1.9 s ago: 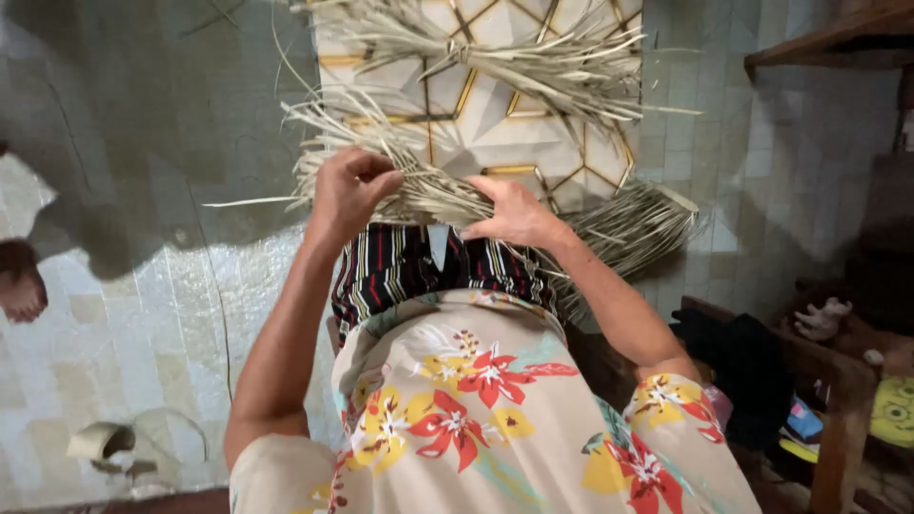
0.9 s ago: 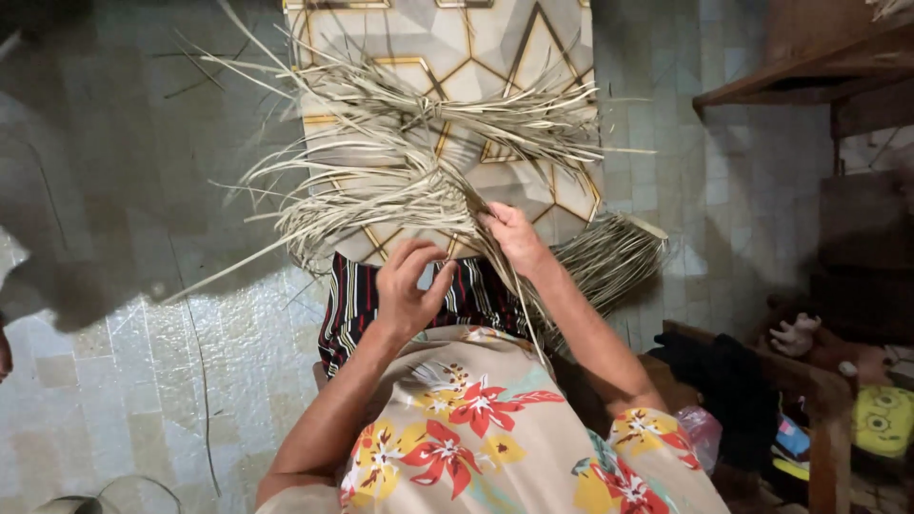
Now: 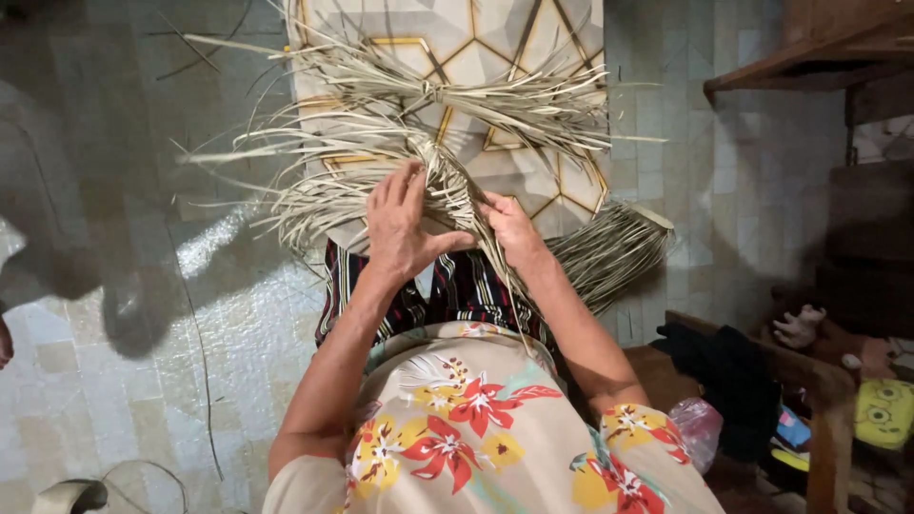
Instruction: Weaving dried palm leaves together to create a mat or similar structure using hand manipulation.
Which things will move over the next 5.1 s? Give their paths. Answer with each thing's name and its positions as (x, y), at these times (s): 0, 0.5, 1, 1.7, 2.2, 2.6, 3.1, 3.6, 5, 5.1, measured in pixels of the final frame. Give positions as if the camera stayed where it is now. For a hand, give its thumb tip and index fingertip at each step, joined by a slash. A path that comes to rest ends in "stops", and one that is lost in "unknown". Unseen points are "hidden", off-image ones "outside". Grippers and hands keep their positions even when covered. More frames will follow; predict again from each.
partly woven palm-leaf piece with loose strands: (436, 186) (449, 178) (471, 186) (423, 181) (394, 212) (409, 219) (405, 224) (407, 228) (434, 226) (434, 226)
left hand: (479, 243)/(428, 171) (459, 227)/(461, 207) (490, 263)/(497, 231) (286, 264)/(223, 190) (360, 213)/(356, 195) (385, 203)/(385, 203) (408, 238)/(389, 205) (394, 232)/(375, 200) (476, 154)/(437, 83) (475, 152)/(431, 84)
right hand: (473, 202)/(464, 192) (485, 199)/(476, 186) (491, 194)/(483, 192) (476, 211)/(476, 187) (452, 228)/(453, 208) (440, 242)/(449, 208) (420, 261)/(433, 245) (432, 274)/(425, 269) (619, 97)/(626, 82) (617, 106)/(628, 86)

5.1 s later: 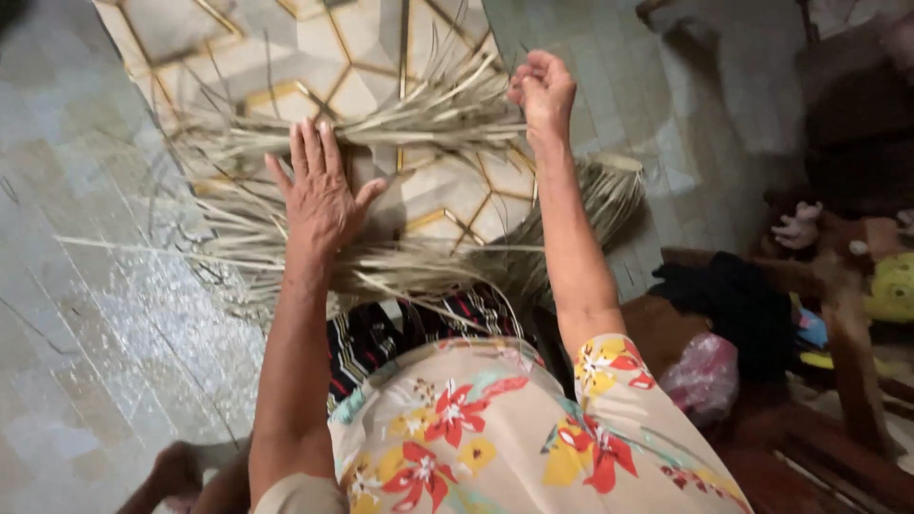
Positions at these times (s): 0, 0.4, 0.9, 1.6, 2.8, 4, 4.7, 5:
single dried palm strip: hidden hidden hidden hidden hidden hidden (526, 115) (665, 99)
right hand: (526, 79)/(530, 54) (525, 79)/(520, 60) (544, 137)/(544, 123) (521, 138)/(524, 132) (510, 149)/(508, 143) (524, 94)/(528, 97) (548, 106)/(556, 93) (690, 106)/(716, 92)

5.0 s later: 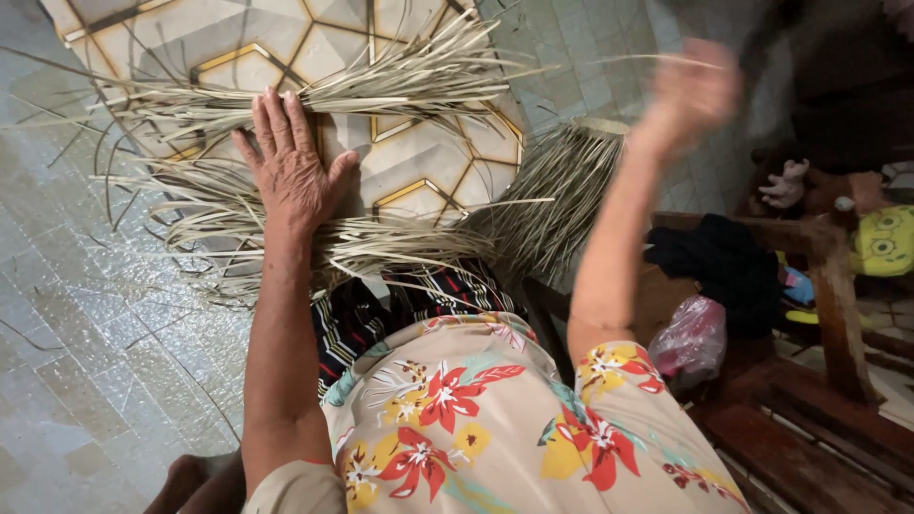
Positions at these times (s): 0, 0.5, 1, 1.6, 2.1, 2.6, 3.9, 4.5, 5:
single dried palm strip: (650, 57) (545, 111) (402, 185) (392, 214) (361, 247) hidden hidden hidden hidden
single dried palm strip: hidden hidden hidden hidden hidden hidden (674, 4) (541, 113) (408, 222)
left hand: (359, 153)/(290, 96) (418, 249)/(401, 195) (275, 280)/(269, 282) (50, 416)/(53, 429) (347, 274)/(340, 248) (361, 181)/(366, 195) (327, 153)/(328, 159) (367, 322)/(364, 315) (303, 336)/(303, 340)
right hand: (676, 63)/(703, 47) (433, 217)/(434, 189) (302, 283)/(283, 272) (409, 210)/(407, 215) (374, 256)/(373, 250) (494, 87)/(488, 92) (909, 126)/(883, 150) (337, 332)/(344, 333) (330, 320)/(321, 320)

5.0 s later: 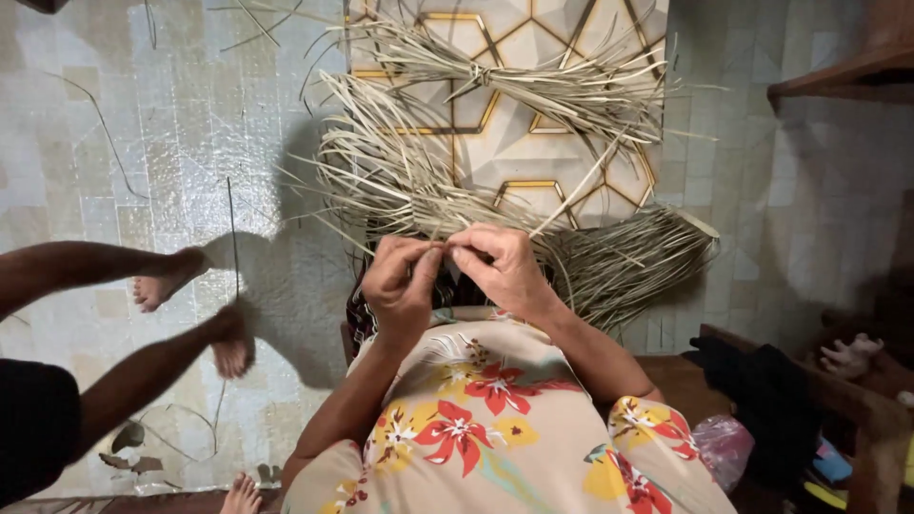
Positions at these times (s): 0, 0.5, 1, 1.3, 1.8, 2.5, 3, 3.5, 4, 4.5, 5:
single dried palm strip: (574, 193) (564, 262) (615, 179) (874, 146) (502, 189) (508, 224) (547, 230) (438, 229) (411, 222) (413, 208) (415, 208)
left hand: (434, 249)/(435, 251) (243, 225)/(234, 239) (201, 211)/(196, 218) (231, 193)/(236, 195) (468, 234)/(464, 226) (398, 203)/(388, 207) (427, 225)/(422, 227) (397, 230)/(392, 227) (392, 249)/(395, 245) (404, 232)/(400, 228) (410, 227)/(404, 225)
right hand: (455, 249)/(448, 246) (565, 202)/(558, 205) (650, 179)/(643, 180) (825, 171)/(827, 168) (495, 217)/(491, 212) (612, 238)/(609, 238) (702, 227)/(717, 206) (473, 230)/(468, 226) (428, 200)/(430, 199) (427, 180)/(433, 183) (420, 174)/(428, 177)

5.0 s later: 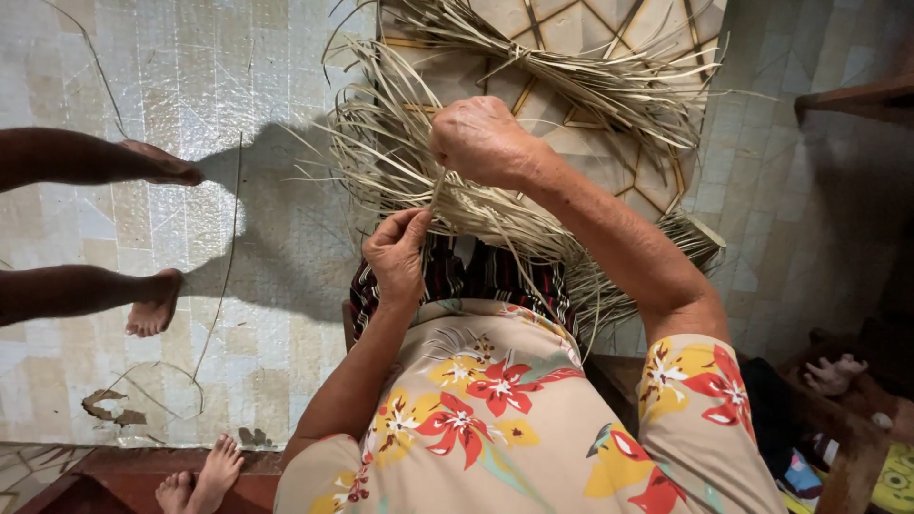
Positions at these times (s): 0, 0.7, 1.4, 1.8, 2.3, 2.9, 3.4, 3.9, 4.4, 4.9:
partly woven palm-leaf piece with loose strands: (450, 203) (456, 204) (455, 204) (455, 205) (451, 213) (454, 223) (456, 220) (445, 201) (444, 198) (451, 196)
single dried palm strip: (437, 191) (436, 192) (447, 171) (452, 170) hidden hidden hidden hidden hidden hidden
left hand: (431, 212)/(424, 209) (435, 213)/(428, 211) (438, 213)/(433, 216) (440, 214)/(436, 214) (445, 211)/(440, 211) (448, 210)/(445, 216) (446, 208)/(446, 216) (441, 208)/(439, 205) stops
right hand: (445, 155)/(453, 160) (438, 160)/(445, 162) (466, 234)/(483, 193) (455, 208)/(462, 173) (445, 200)/(447, 195) (433, 210)/(434, 218) (436, 207)/(434, 211) (452, 219)/(454, 212) (441, 216)/(442, 209) (457, 211)/(469, 207)

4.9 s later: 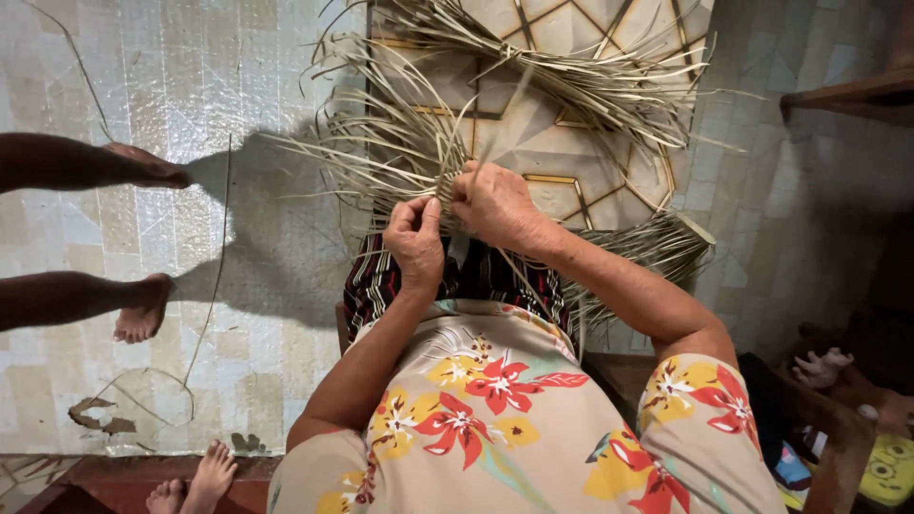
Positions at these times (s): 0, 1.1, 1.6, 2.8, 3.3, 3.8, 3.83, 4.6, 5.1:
partly woven palm-leaf piece with loose strands: (446, 193) (440, 220) (442, 212) (440, 193) (440, 190) (442, 191) (442, 190) (436, 199) (438, 213)
left hand: (437, 201)/(434, 200) (427, 197)/(424, 208) (427, 194)/(430, 203) stops
right hand: (452, 207)/(463, 203) (414, 214)/(398, 216) (423, 196)/(416, 195) (448, 194)/(459, 190) (452, 185)/(458, 189) (450, 190)/(460, 188) (449, 190)/(461, 188) (439, 194)/(437, 199) (396, 206)/(413, 201)

